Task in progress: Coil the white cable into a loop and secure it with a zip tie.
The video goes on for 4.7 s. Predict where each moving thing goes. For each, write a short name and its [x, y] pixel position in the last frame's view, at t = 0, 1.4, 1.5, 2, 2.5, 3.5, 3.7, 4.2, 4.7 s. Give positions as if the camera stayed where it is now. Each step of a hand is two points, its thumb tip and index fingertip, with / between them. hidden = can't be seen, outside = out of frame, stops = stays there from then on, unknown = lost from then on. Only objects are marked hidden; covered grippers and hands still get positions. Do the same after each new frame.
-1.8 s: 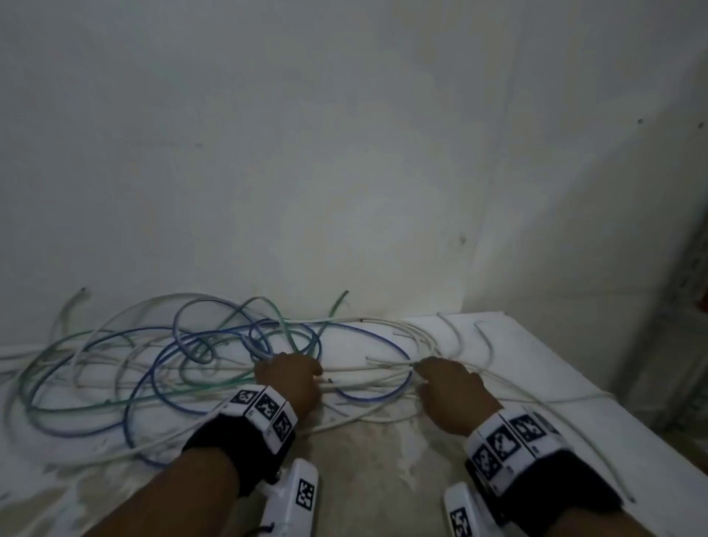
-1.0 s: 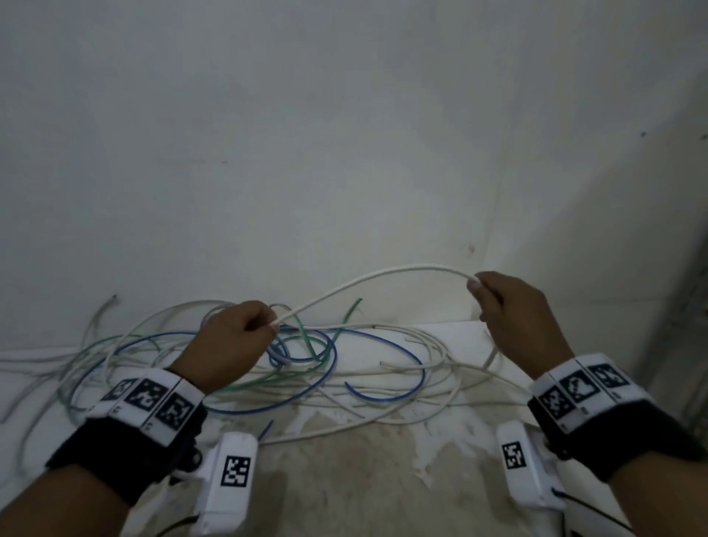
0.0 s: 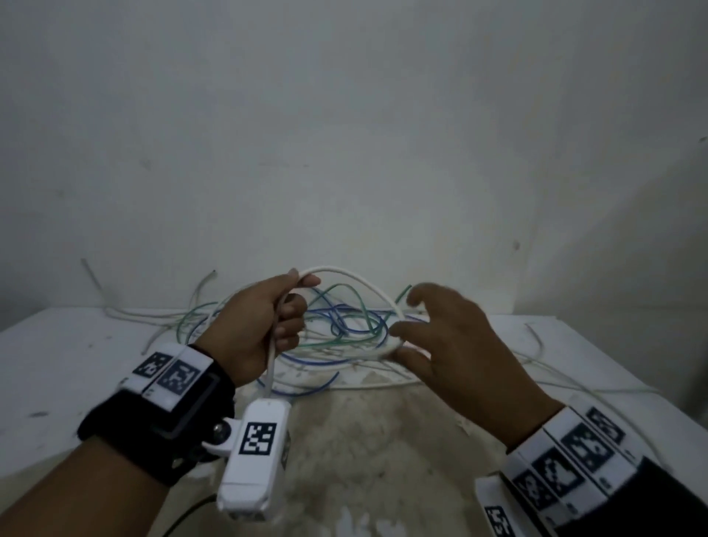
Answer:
white cable: [326, 269] [352, 331] [357, 331] [365, 342] [361, 327] [420, 355] [451, 342] [390, 357] [365, 319]
left hand: [296, 272]/[317, 284] [343, 345]/[353, 358] [348, 351]/[362, 358] [363, 347]/[374, 346] [369, 364]/[371, 365] [381, 388]/[357, 415] [338, 373]/[324, 390] [325, 300]/[299, 327] [348, 316]/[371, 312]
right hand: [385, 348]/[393, 347] [367, 345]/[344, 351] [363, 349]/[342, 354] [368, 346]/[344, 351] [371, 324]/[339, 333] [463, 273]/[458, 292] [503, 252]/[497, 270] [421, 323]/[418, 355] [384, 323]/[369, 352]

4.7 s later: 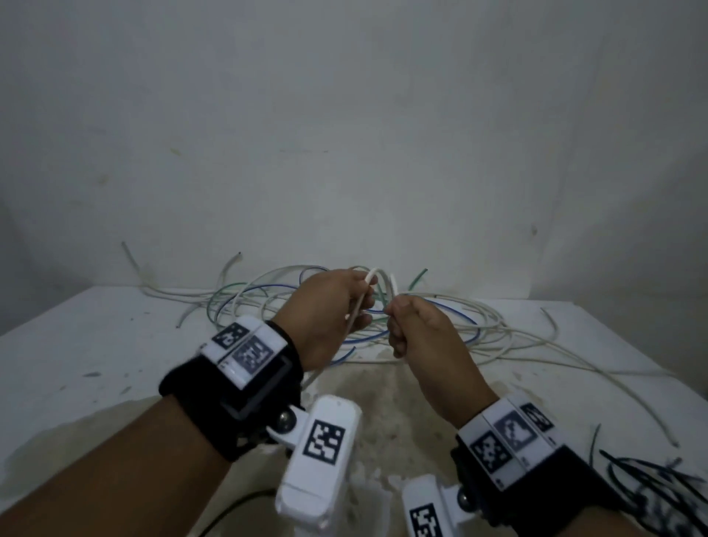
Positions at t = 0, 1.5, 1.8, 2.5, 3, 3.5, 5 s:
white cable: [378, 290] [337, 330] [345, 338] [351, 321] [307, 254] [324, 272] [332, 312]
left hand: [363, 287]/[384, 283] [326, 272]/[326, 274] [347, 290]/[350, 269] [324, 270]/[339, 284] [268, 225]/[280, 234] [274, 244]/[288, 252] [320, 277]/[330, 291]
right hand: [396, 294]/[381, 320] [333, 259]/[331, 273] [335, 265]/[347, 286] [352, 274]/[336, 277] [378, 263]/[374, 262] [390, 335]/[376, 316] [351, 282]/[351, 292]

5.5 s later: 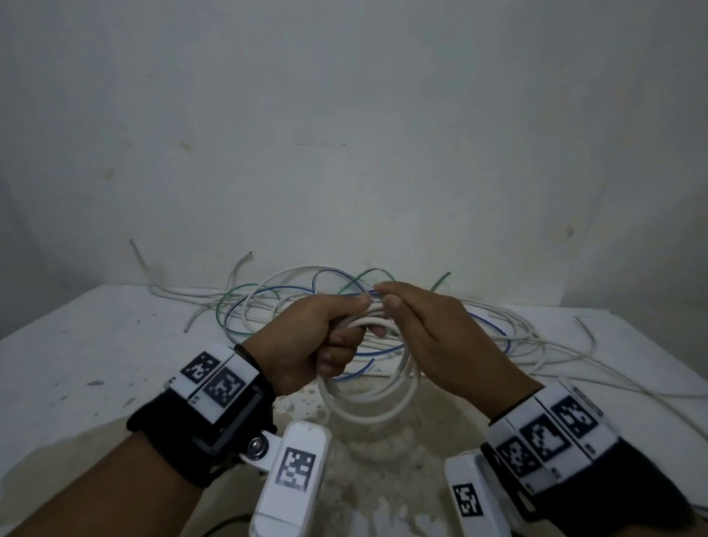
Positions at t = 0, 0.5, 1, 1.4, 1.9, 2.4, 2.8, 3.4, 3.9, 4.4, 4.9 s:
white cable: [368, 365] [385, 337] [384, 358] [448, 397] [516, 479] [523, 496] [505, 475] [498, 473] [440, 414] [431, 407] [421, 409]
white zip tie: hidden hidden hidden hidden hidden hidden hidden hidden [467, 430] [447, 395] [416, 376]
left hand: [370, 294]/[379, 331] [368, 294]/[377, 305] [357, 305]/[367, 324] [431, 320]/[445, 340] [503, 385]/[517, 415] [504, 413]/[520, 421] [480, 405]/[493, 405] [470, 403]/[482, 401] [406, 366]/[424, 365] [413, 363]/[419, 379] [405, 361]/[406, 367]
right hand: [383, 292]/[365, 291] [404, 288]/[400, 318] [398, 313]/[386, 331] [457, 333]/[450, 340] [516, 395]/[518, 404] [527, 419]/[521, 431] outside outside [467, 431]/[463, 453] [425, 380]/[414, 382] [426, 382]/[417, 387]

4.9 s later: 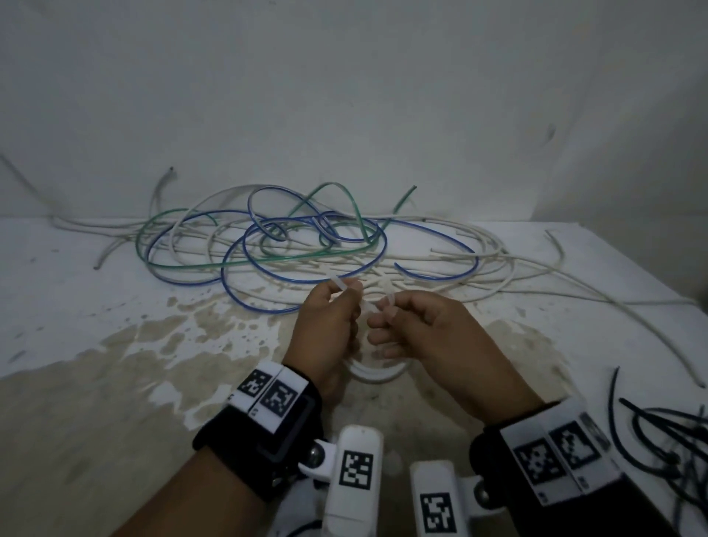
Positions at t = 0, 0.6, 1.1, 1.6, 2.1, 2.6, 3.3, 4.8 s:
white cable: [376, 338] [386, 353] [391, 356] [393, 361] [395, 361] [395, 361] [393, 359] [400, 365]
white zip tie: [371, 302] [383, 298] [396, 303] [404, 296] [407, 296] [407, 295] [407, 292] [408, 298]
left hand: [358, 286]/[359, 293] [373, 295]/[380, 275] [380, 296]/[390, 280] [390, 301]/[399, 289] [393, 302]/[404, 290] [392, 301]/[399, 287] [390, 296]/[397, 284] [403, 304]/[414, 298]
right hand: [381, 308]/[370, 315] [391, 310]/[383, 300] [408, 294]/[402, 278] [413, 290]/[401, 277] [416, 287]/[409, 274] [414, 285]/[407, 271] [419, 284]/[415, 271] [407, 294]/[406, 288]

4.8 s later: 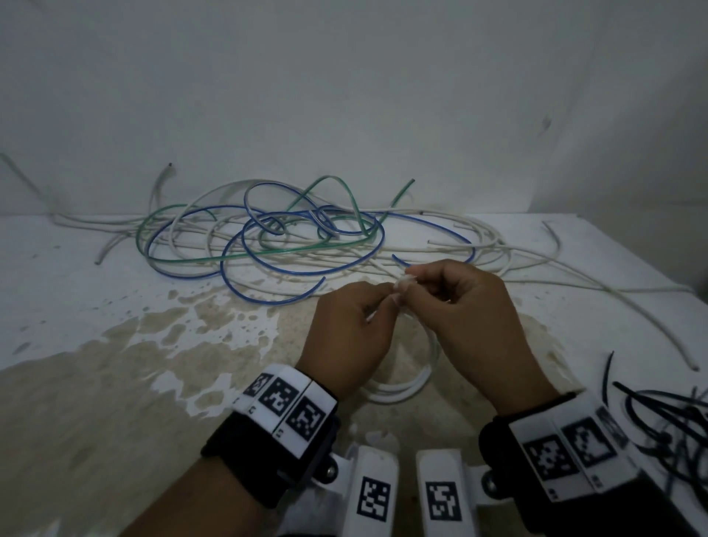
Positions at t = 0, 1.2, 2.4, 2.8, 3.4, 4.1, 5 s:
white cable: [396, 350] [400, 355] [414, 350] [417, 354] [410, 361] [408, 345] [262, 351]
white zip tie: [404, 285] [408, 286] [436, 267] [427, 278] [418, 274] [401, 260] [203, 270]
left hand: [399, 291]/[409, 285] [403, 298]/[420, 300] [417, 295]/[418, 290] [398, 303]/[402, 303] [417, 300]/[416, 297] [397, 295]/[400, 290] [225, 292]/[237, 283]
right hand: [402, 281]/[401, 274] [404, 289]/[404, 300] [438, 256]/[433, 266] [421, 286]/[421, 292] [421, 286]/[413, 293] [418, 291]/[399, 294] [259, 288]/[253, 302]

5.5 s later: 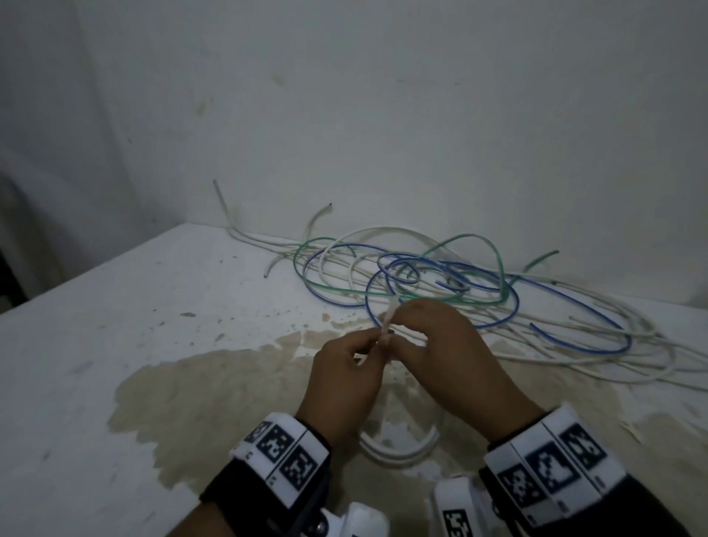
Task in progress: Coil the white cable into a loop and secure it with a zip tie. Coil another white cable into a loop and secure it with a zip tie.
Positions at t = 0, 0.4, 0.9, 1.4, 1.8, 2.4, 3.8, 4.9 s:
white cable: [399, 410] [395, 408] [366, 367] [250, 324] [164, 282] [184, 270] [253, 266] hidden
white zip tie: [388, 320] [398, 330] [334, 302] [220, 268] [128, 250] [149, 237] hidden hidden
second white cable: outside outside outside outside outside outside outside [677, 291]
left hand: [386, 335]/[403, 334] [384, 345]/[401, 339] [338, 343]/[342, 319] [223, 326]/[230, 321] [145, 281]/[144, 286] [180, 270]/[156, 276] [457, 340]/[471, 346] [454, 341]/[466, 343]
right hand: [382, 330]/[377, 325] [393, 330]/[388, 327] [385, 320]/[385, 348] [288, 298]/[295, 286] [314, 299]/[308, 311] [333, 301]/[324, 307] [595, 368]/[600, 376] outside

